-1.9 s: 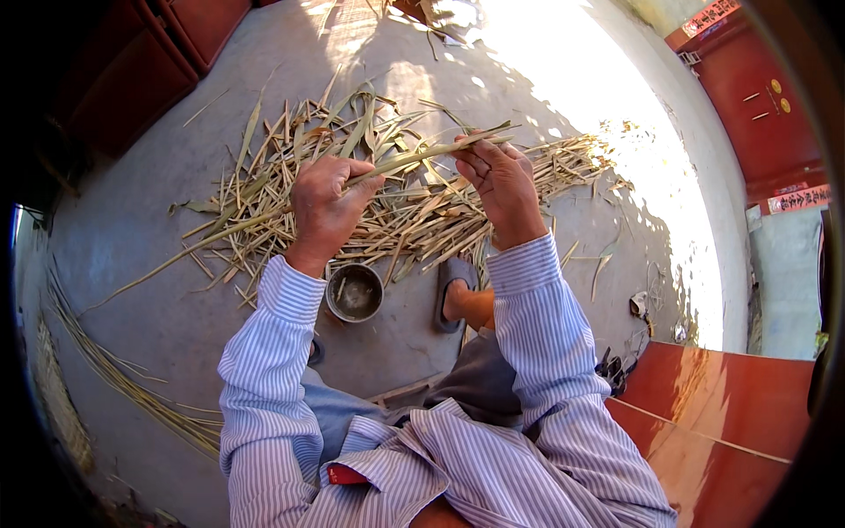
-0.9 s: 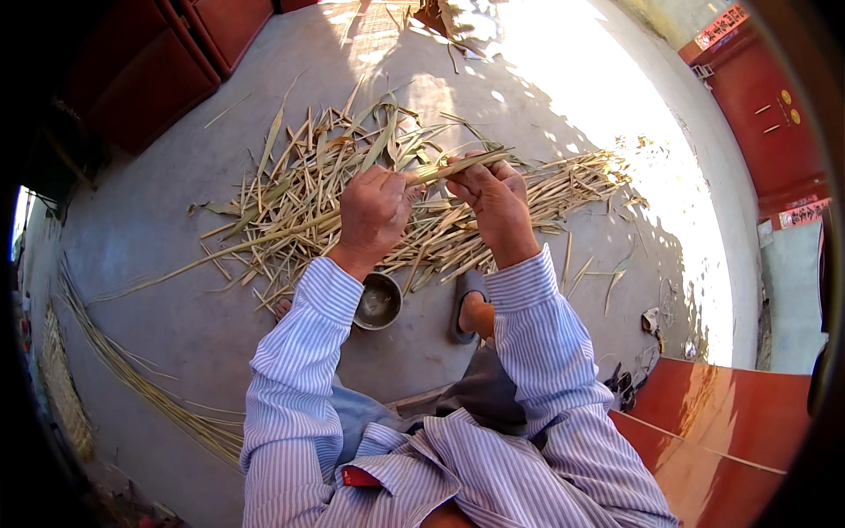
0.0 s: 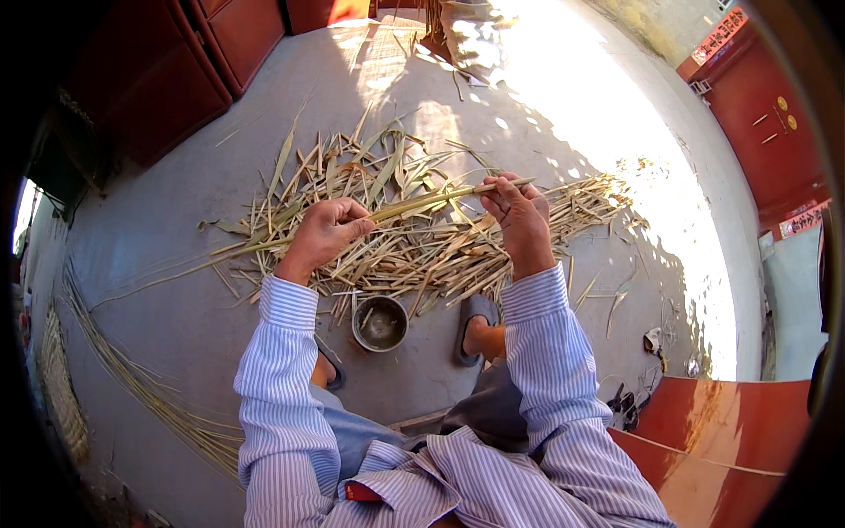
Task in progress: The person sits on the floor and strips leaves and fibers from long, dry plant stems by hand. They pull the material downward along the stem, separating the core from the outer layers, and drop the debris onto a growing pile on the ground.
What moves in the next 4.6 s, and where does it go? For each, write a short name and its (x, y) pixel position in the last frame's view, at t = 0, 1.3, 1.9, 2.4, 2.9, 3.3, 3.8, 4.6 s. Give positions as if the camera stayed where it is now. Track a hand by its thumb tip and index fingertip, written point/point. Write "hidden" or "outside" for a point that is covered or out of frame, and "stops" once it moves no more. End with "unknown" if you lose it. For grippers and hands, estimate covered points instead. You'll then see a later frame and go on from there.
long yellow-green reed stem: (343, 226) (346, 228) (293, 256) (250, 311) (172, 412) hidden hidden hidden
left hand: (371, 225)/(366, 223) (363, 235)/(348, 234) (351, 249)/(346, 248) (397, 321)/(381, 316) (171, 400)/(173, 398) (153, 437)/(151, 434) (202, 408)/(200, 404) (375, 344)/(374, 329)
right hand: (506, 178)/(500, 175) (511, 168)/(505, 174) (591, 190)/(577, 189) (553, 171)/(542, 165) (542, 172)/(530, 167) (492, 190)/(484, 185) (574, 175)/(563, 169) (497, 261)/(519, 241)

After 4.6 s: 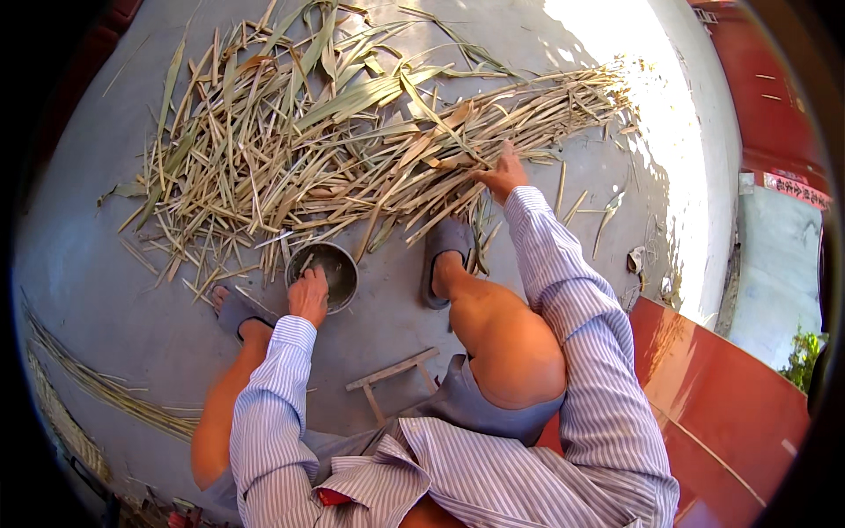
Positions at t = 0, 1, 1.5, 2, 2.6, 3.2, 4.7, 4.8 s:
long tan reed stem with dry leaves: hidden (467, 101) (470, 90) (589, 42) (694, 133) (700, 192) (694, 243) (665, 228)
left hand: (321, 295)/(317, 276) (322, 298)/(322, 283) (332, 286)/(332, 279) (420, 66)/(416, 10) (607, 102)/(578, 72) (673, 190)/(670, 166) unknown
right hand: (474, 173)/(504, 145) (446, 114)/(450, 117) (432, 94)/(430, 96) (514, 26)/(501, 27) (628, 101)/(593, 75) (636, 162)/(613, 156) (661, 146)/(647, 138) (654, 139)/(639, 133)

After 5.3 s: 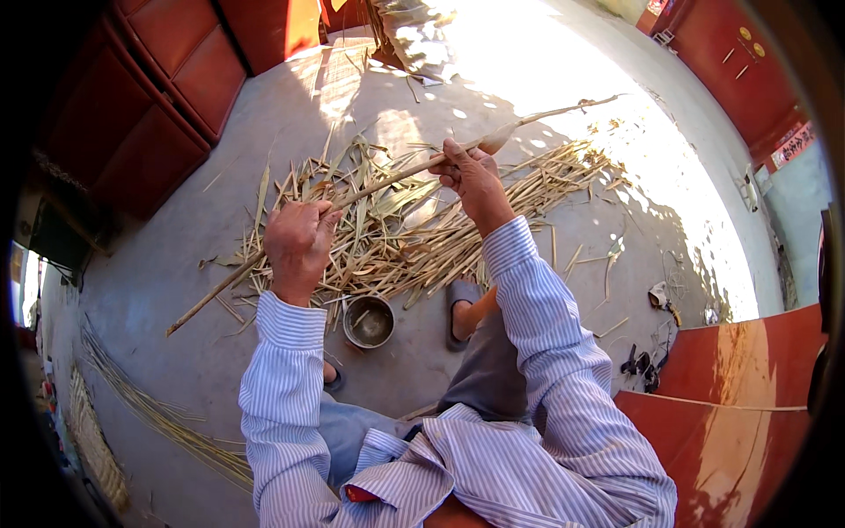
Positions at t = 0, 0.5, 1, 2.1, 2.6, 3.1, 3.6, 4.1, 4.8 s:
long tan reed stem with dry leaves: (403, 174) (407, 172) (419, 161) (374, 178) (409, 159) (409, 155) (409, 154) (407, 160) (392, 172)
left hand: (334, 219)/(323, 208) (336, 221)/(326, 218) (332, 221)/(329, 220) (346, 209)/(335, 202) (336, 212)/(332, 222) (342, 211)/(333, 217) (338, 211)/(324, 215) (332, 225)/(329, 247) (340, 206)/(327, 209)
right hand: (452, 142)/(443, 152) (427, 154)/(419, 164) (405, 156)/(398, 162) (378, 163)/(380, 172) (397, 159)/(387, 161) (400, 155)/(396, 161) (408, 149)/(403, 163) (399, 157)/(388, 160) (416, 156)/(410, 166)

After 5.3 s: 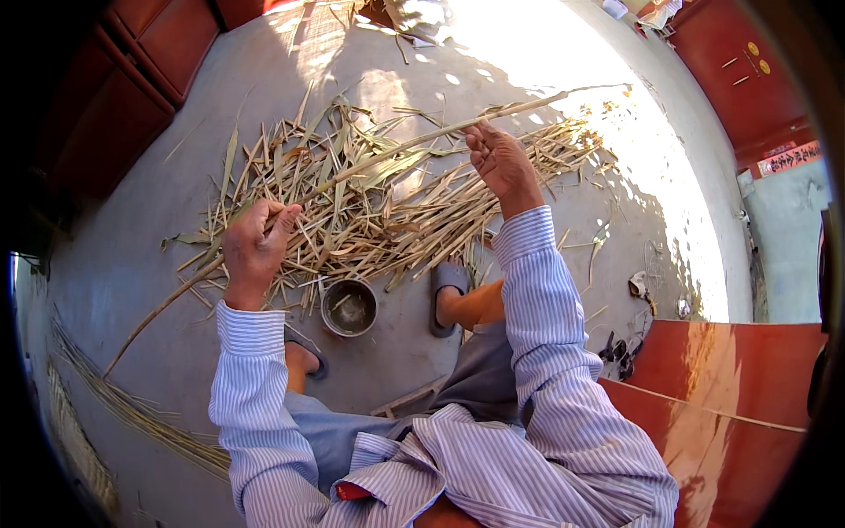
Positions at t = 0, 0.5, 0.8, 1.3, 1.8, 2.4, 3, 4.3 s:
long tan reed stem with dry leaves: (346, 176) (348, 183) (373, 166) (408, 153) (390, 172) (370, 158) (346, 185) (314, 191)
left hand: (293, 211)/(280, 217) (335, 199)/(324, 199) (332, 195)/(331, 200) (333, 198)/(317, 202) (334, 208)/(318, 207) (291, 197)/(280, 210) (318, 214)/(308, 209) (319, 208)/(306, 196)
right hand: (484, 122)/(474, 125) (409, 149)/(402, 146) (393, 152)/(390, 146) (434, 130)/(420, 137) (419, 136)/(409, 150) (469, 135)/(465, 132) (448, 124)/(439, 129) (506, 118)/(499, 121)

